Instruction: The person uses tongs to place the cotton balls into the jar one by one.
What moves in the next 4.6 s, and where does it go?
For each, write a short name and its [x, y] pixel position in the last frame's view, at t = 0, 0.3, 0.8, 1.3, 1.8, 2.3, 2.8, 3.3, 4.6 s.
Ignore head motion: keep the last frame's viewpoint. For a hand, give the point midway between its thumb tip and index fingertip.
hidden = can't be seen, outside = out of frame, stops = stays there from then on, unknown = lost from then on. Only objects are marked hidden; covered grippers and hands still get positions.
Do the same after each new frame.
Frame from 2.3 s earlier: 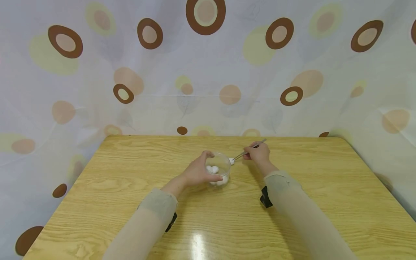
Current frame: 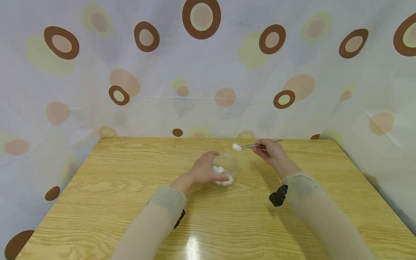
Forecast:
metal tongs: [259, 144] [255, 146] [249, 150] [253, 148] [260, 149] [261, 152] [260, 156] [255, 164] [249, 177]
white cotton ball: [237, 147] [231, 154] [226, 162] hidden hidden hidden hidden hidden hidden
right hand: [259, 140] [254, 142] [249, 146] [253, 142] [260, 144] [261, 147] [259, 153] [256, 160] [250, 175]

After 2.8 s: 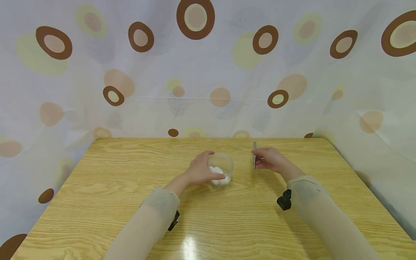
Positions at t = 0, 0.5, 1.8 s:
metal tongs: [255, 155] [250, 163] [245, 176]
right hand: [254, 152] [251, 159] [245, 174]

